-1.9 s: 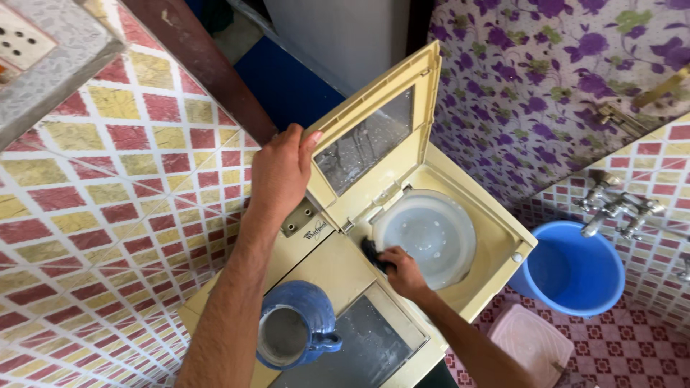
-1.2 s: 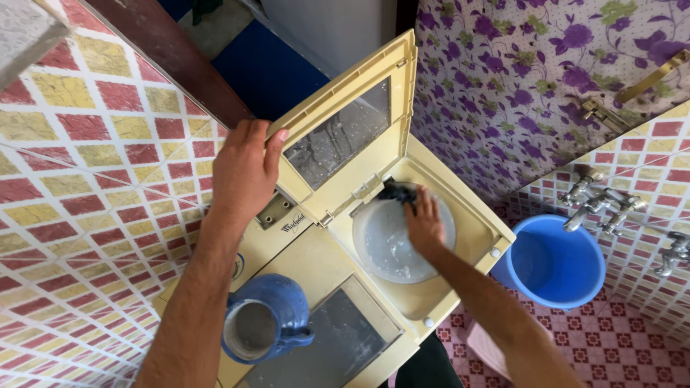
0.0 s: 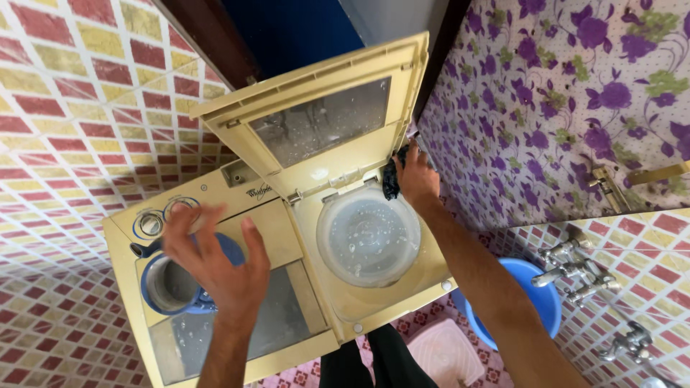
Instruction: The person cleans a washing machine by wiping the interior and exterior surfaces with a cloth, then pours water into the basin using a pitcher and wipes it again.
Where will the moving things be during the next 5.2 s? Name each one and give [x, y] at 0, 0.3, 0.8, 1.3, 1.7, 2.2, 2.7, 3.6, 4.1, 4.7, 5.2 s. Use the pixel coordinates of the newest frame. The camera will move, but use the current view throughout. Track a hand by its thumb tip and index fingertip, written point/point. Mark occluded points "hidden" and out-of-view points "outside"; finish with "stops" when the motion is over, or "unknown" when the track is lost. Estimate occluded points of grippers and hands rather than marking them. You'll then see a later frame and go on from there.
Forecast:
dark cleaning cloth: [392, 176] [411, 210] [385, 260] [411, 270] [342, 303] [400, 281] [411, 265] [357, 285] [312, 217] [317, 207] [321, 205]
left hand: [245, 223]/[221, 210] [307, 266]/[300, 253] [338, 297]/[339, 285] [327, 315]/[332, 301] [324, 324]/[329, 308] [322, 328]/[328, 309] [320, 327]/[328, 310] [310, 292]/[290, 263] [318, 296]/[291, 258] stops
right hand: [395, 161]/[416, 137] [435, 238]/[441, 200] [375, 304]/[378, 286] [415, 274]/[424, 269] [343, 313]/[346, 304] [395, 278]/[403, 272] [410, 270]/[419, 273] [354, 299]/[353, 272] [304, 219]/[312, 209] [312, 211]/[328, 199] [318, 207]/[332, 213]

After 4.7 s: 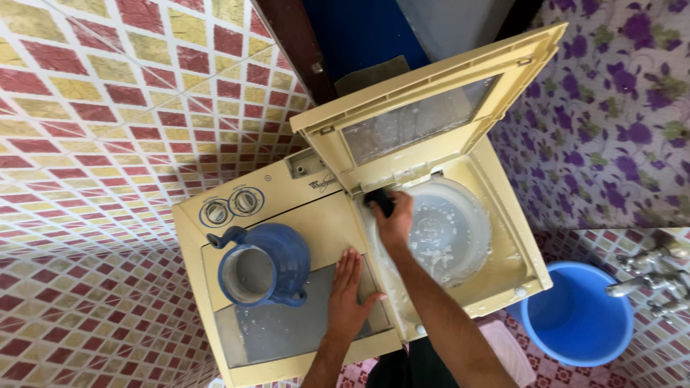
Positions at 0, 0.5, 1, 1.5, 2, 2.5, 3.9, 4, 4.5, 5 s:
dark cleaning cloth: [378, 200] [379, 197] [440, 175] [426, 184] [382, 209] [406, 225] [512, 274] [506, 274] [450, 183] [416, 166]
round translucent inner lid: [438, 231] [438, 231] [438, 231] [438, 231] [438, 231] [438, 231] [437, 229] [442, 226] [438, 168] [444, 156]
left hand: [383, 295]/[356, 254] [384, 291]/[356, 250] [382, 291]/[355, 252] [381, 292]/[355, 251] [386, 293]/[359, 253] [387, 292]/[360, 254] [448, 286]/[457, 262] [453, 280]/[459, 256] [412, 168]/[411, 164] [403, 151]/[405, 144]
right hand: [373, 204]/[390, 192] [377, 199]/[390, 206] [443, 173]/[455, 166] [427, 178]/[440, 182] [384, 215]/[392, 207] [415, 235]/[402, 213] [515, 285]/[519, 268] [514, 281]/[518, 267] [451, 192]/[468, 182] [411, 184]/[430, 168]

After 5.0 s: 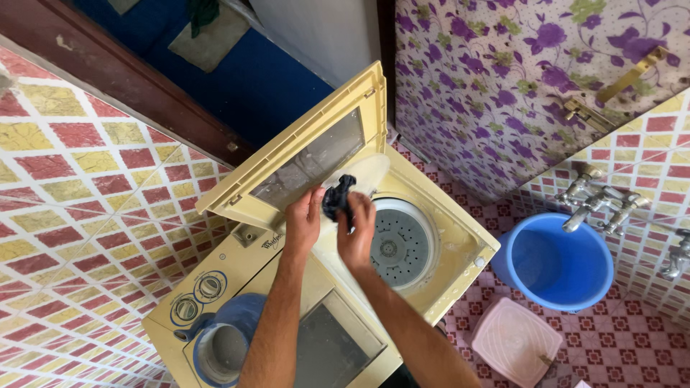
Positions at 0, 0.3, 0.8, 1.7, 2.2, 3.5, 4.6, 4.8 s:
dark cleaning cloth: [340, 198] [375, 180] [380, 187] [324, 246] [387, 203] [413, 218] [336, 255] [367, 289]
right hand: [343, 214]/[351, 196] [379, 189]/[391, 166] [381, 192]/[396, 183] [328, 251]/[323, 238] [390, 197]/[397, 199] [416, 218]/[427, 213] [333, 262]/[333, 251] [368, 293]/[362, 279]

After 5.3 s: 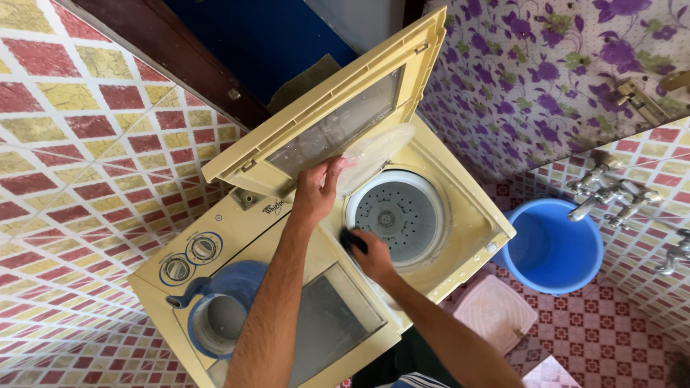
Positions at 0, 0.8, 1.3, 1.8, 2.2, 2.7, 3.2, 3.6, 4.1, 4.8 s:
dark cleaning cloth: [353, 240] [398, 291] [426, 284] [472, 251] [402, 306] [406, 292] [367, 272] [458, 229] [387, 290] [399, 284]
left hand: [341, 162]/[350, 160] [344, 169]/[347, 168] [343, 165]/[346, 163] [342, 165]/[345, 164] [341, 165]/[344, 164] [341, 166]/[344, 162] [341, 166]/[343, 162] [343, 168]/[345, 166] [344, 173]/[345, 168] [345, 210]/[339, 197]
right hand: [353, 246]/[353, 231] [395, 306]/[395, 291] [427, 287]/[428, 272] [470, 256]/[466, 246] [404, 306]/[402, 300] [410, 292]/[406, 281] [369, 276]/[369, 267] [459, 242]/[449, 226] [389, 300]/[384, 284] [399, 299]/[398, 279]

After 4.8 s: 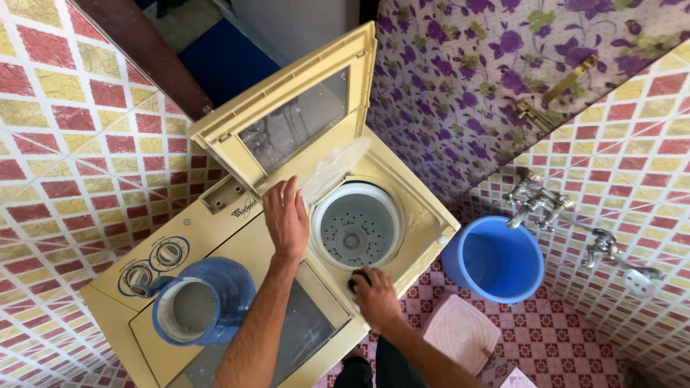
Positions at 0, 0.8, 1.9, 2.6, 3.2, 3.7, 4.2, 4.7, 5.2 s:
dark cleaning cloth: [359, 280] [357, 280] [372, 276] [362, 294] [417, 217] [352, 174] [357, 182] [348, 264] [349, 265]
left hand: [302, 191]/[296, 178] [329, 250]/[314, 217] [304, 252]/[301, 219] [304, 240]/[293, 215] [306, 239]/[290, 209] [304, 234]/[290, 205] [303, 236]/[289, 206] [302, 234]/[286, 203] [299, 235]/[283, 203]
right hand: [359, 294]/[358, 276] [359, 295]/[357, 282] [380, 284]/[375, 269] [378, 318]/[368, 296] [420, 225]/[429, 206] [351, 175]/[358, 169] [360, 180]/[364, 178] [353, 265]/[354, 262] [353, 269]/[349, 262]

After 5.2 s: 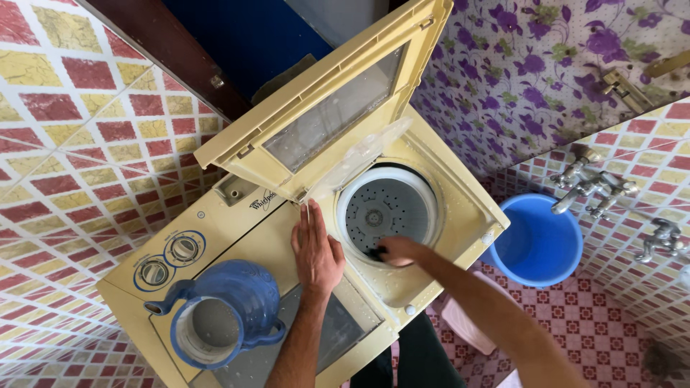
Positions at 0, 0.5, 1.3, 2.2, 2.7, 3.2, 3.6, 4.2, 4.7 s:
dark cleaning cloth: [377, 253] [349, 221] [345, 213] [364, 249] [349, 227] [391, 174] [381, 175] [389, 179] [370, 184]
right hand: [382, 259]/[377, 249] [347, 225]/[352, 224] [344, 216]/[347, 204] [371, 254]/[361, 251] [349, 233]/[355, 220] [388, 174]/[399, 175] [384, 172]/[383, 178] [397, 169]/[395, 170] [381, 172]/[377, 179]

